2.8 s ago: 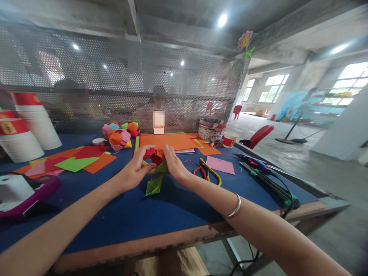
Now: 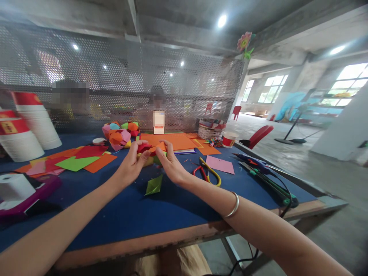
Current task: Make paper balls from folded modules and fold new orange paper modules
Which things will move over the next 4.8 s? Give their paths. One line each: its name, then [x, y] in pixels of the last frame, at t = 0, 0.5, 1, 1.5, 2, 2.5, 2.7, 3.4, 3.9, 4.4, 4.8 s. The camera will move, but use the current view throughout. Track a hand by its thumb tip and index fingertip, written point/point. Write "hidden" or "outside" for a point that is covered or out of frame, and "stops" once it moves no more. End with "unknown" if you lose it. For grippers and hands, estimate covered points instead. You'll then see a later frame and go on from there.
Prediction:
left hand: [151, 149]/[148, 144] [148, 148]/[151, 145] [149, 147]/[153, 143] [150, 148]/[153, 142] [151, 148]/[153, 144] [146, 144]/[150, 143] [147, 145]/[152, 142] [156, 160]/[154, 145] [154, 160]/[154, 147] [155, 156]/[154, 146] [153, 153]/[153, 146]

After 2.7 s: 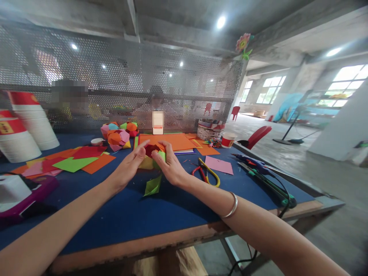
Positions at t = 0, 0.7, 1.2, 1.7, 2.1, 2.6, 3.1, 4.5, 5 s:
left hand: [146, 146]/[151, 143] [155, 161]/[153, 146] [153, 160]/[153, 147] [154, 157]/[153, 146] [152, 153]/[152, 146] [154, 155]/[155, 147] [147, 150]/[153, 147] [138, 147]/[154, 147] [142, 147]/[153, 153]
right hand: [152, 152]/[156, 143] [156, 151]/[158, 148] [157, 151]/[158, 149] [157, 148]/[159, 148] [157, 150]/[156, 149] [159, 149]/[159, 152] [157, 143]/[161, 143] unknown

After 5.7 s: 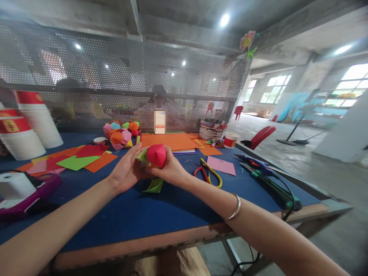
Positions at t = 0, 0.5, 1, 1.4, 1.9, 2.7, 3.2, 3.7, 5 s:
multicolored modular paper ball: [152, 156] [152, 155] [152, 157] [152, 159] [149, 160] [149, 160] [143, 164] [143, 169] [149, 159]

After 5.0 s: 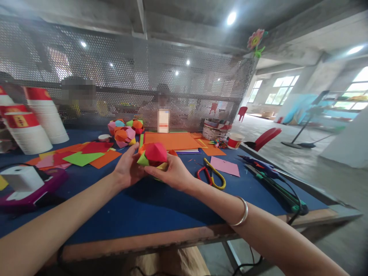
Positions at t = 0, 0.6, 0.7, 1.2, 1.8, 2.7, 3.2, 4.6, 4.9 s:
multicolored modular paper ball: [153, 157] [152, 166] [152, 166] [147, 169] [145, 173] [153, 157] [154, 159] [157, 153] [156, 153]
left hand: [141, 146]/[155, 147] [146, 148]/[158, 147] [145, 148]/[157, 147] [143, 148]/[155, 146] [142, 149]/[154, 145] [138, 145]/[148, 144] unknown
right hand: [143, 169]/[144, 165] [138, 179]/[150, 171] [138, 180]/[150, 171] [137, 182]/[142, 170] [134, 198]/[140, 181] [151, 158]/[151, 158] [152, 154]/[152, 158] [163, 146]/[166, 152] [162, 148]/[163, 153]

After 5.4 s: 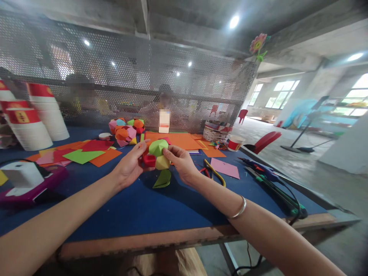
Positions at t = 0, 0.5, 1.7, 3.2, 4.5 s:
left hand: [148, 143]/[153, 141] [150, 144]/[155, 142] [154, 161]/[157, 147] [155, 157]/[155, 147] [143, 138]/[156, 144]
right hand: [162, 149]/[163, 154] [161, 149]/[161, 153] [155, 171]/[153, 153] [153, 157]/[157, 152] [156, 168]/[154, 160]

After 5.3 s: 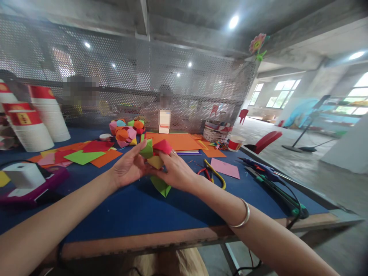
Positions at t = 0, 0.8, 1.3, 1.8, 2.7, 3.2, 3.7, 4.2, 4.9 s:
multicolored modular paper ball: [155, 153] [154, 151] [152, 149] [156, 150] [152, 154] [154, 154] [155, 154] [154, 157] [154, 160]
left hand: [150, 141]/[161, 143] [151, 142]/[157, 145] [163, 160]/[149, 142] [164, 160]/[155, 138] [145, 144]/[153, 141] [148, 144]/[157, 143] [148, 143]/[159, 144] [150, 145]/[160, 147] [150, 148]/[161, 147]
right hand: [152, 171]/[150, 156] [166, 146]/[165, 152] [164, 141]/[151, 150] [154, 155]/[156, 152] [147, 163]/[159, 150] [152, 163]/[160, 148] [156, 159]/[166, 148] [156, 162]/[161, 150] [159, 163]/[162, 147]

